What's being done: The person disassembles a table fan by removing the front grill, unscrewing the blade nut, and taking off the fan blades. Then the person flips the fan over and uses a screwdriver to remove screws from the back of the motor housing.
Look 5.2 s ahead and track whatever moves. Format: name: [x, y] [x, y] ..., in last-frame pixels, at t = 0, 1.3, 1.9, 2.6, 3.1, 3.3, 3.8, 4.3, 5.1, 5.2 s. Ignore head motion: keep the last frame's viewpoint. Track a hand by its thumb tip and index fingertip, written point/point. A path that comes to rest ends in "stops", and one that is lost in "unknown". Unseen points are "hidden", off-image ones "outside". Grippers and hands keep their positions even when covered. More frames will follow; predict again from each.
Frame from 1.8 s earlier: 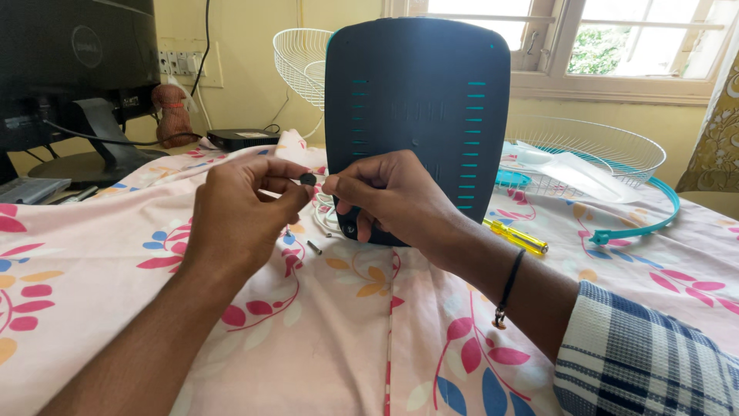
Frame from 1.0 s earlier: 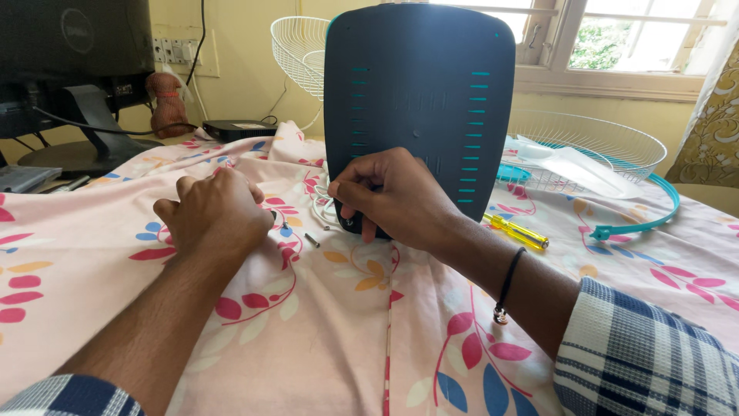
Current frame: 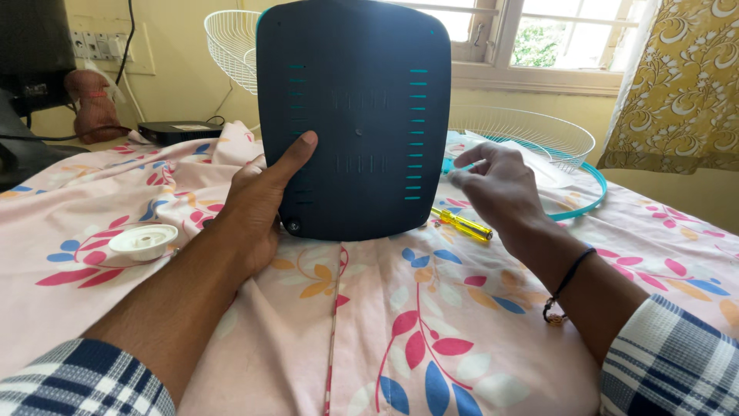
table fan body with dark base: [353, 119] [352, 115] [350, 117] [366, 104] [370, 113] [378, 115] [368, 112] [372, 114] [373, 97] [374, 97]
yellow screwdriver: [461, 223] [454, 127] [373, 173] [370, 167] [357, 173] [376, 159] [374, 170] [350, 186] stops
left hand: [311, 137]/[315, 149] [306, 132]/[323, 148] [287, 128]/[316, 146] [288, 73]/[343, 113] [298, 107]/[345, 135] [302, 106]/[342, 143] [293, 108]/[337, 132] [295, 107]/[343, 132] [291, 115]/[327, 140] [292, 114]/[329, 139]
right hand: [454, 176]/[458, 168] [438, 134]/[460, 114] [373, 177]/[380, 152] [360, 162]/[367, 161] [358, 177]/[354, 164] [373, 166]/[370, 152] [370, 164]/[369, 165] [347, 172]/[348, 183] stops

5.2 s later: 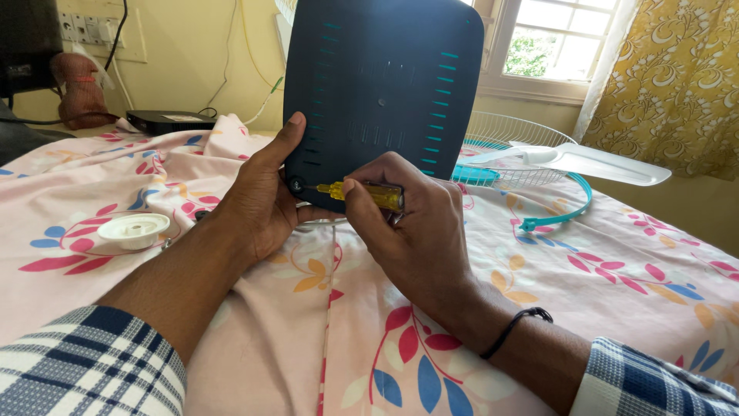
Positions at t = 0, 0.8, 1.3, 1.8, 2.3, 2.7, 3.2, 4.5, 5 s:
table fan body with dark base: [382, 102] [374, 106] [375, 105] [379, 102] [384, 102] [378, 101] [380, 89] [397, 74] [396, 73]
yellow screwdriver: [352, 192] [346, 198] [341, 203] [337, 212] [341, 213] [320, 224] [343, 209] [360, 150] [355, 151]
left hand: [294, 114]/[331, 142] [295, 109]/[331, 139] [290, 107]/[335, 136] [288, 107]/[328, 127] [284, 110]/[325, 134] [282, 110]/[325, 132] [275, 107]/[324, 134] [282, 106]/[317, 116] [288, 108]/[318, 120]
right hand: [351, 184]/[357, 191] [340, 190]/[350, 197] [334, 192]/[348, 197] [318, 208]/[339, 206] [319, 206]/[341, 204] [310, 231]/[336, 226] [343, 225]/[323, 206] [347, 145]/[362, 144] [342, 145]/[360, 145]

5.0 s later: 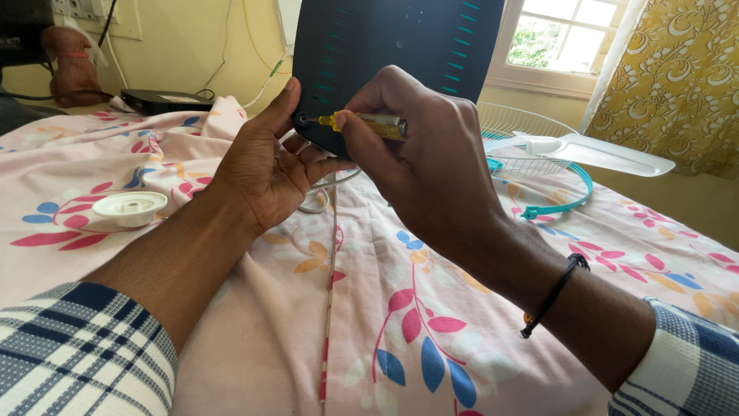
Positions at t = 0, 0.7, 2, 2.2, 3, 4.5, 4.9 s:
yellow screwdriver: [356, 122] [353, 113] [349, 119] [351, 120] [360, 111] [337, 124] [342, 102]
right hand: [342, 116]/[360, 117] [330, 104]/[355, 109] [328, 132]/[340, 108] [342, 141]/[331, 121] [340, 119]/[363, 116] [306, 142]/[297, 130] [331, 123]/[350, 87]

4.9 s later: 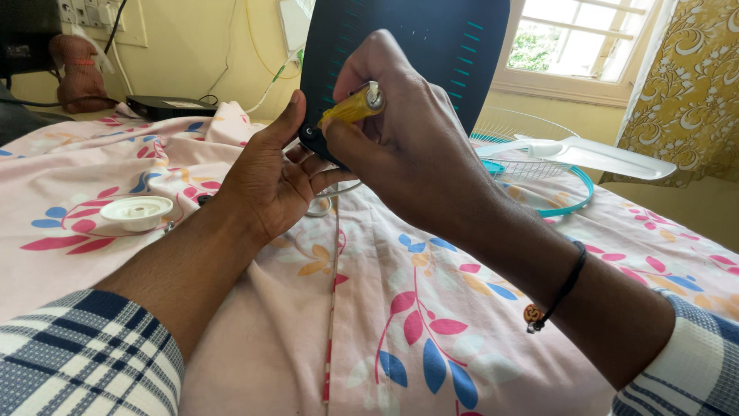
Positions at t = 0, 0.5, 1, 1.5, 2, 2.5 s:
yellow screwdriver: [348, 110] [359, 116] [358, 105] [362, 116] [354, 93] [355, 106]
right hand: [336, 130]/[355, 96] [354, 136]/[332, 124] [331, 98]/[352, 97] [351, 145]/[327, 129] [334, 95]/[330, 91] [363, 135]/[335, 117]

